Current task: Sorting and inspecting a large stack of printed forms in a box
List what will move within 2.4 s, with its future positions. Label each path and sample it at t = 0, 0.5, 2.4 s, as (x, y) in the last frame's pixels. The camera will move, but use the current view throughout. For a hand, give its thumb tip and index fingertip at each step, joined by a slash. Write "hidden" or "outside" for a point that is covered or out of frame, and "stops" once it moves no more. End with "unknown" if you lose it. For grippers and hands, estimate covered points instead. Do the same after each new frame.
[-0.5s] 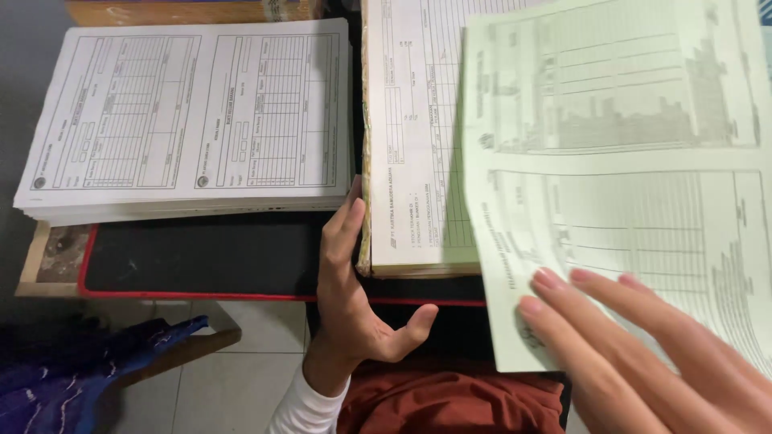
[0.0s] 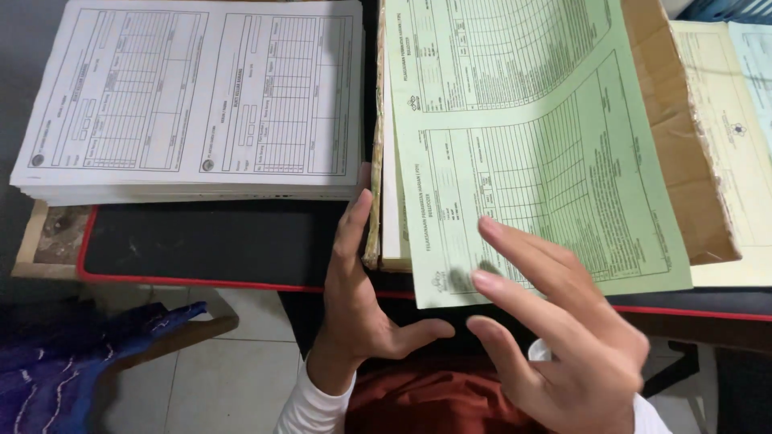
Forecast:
green printed form: (525, 127) (505, 102) (505, 102)
yellow printed form: (732, 145) (732, 145) (675, 154)
left hand: (453, 330)/(360, 205) (413, 263)/(356, 206) (438, 283)/(368, 208)
right hand: (486, 317)/(486, 280) (641, 271)/(722, 250) (714, 397)/(732, 302)

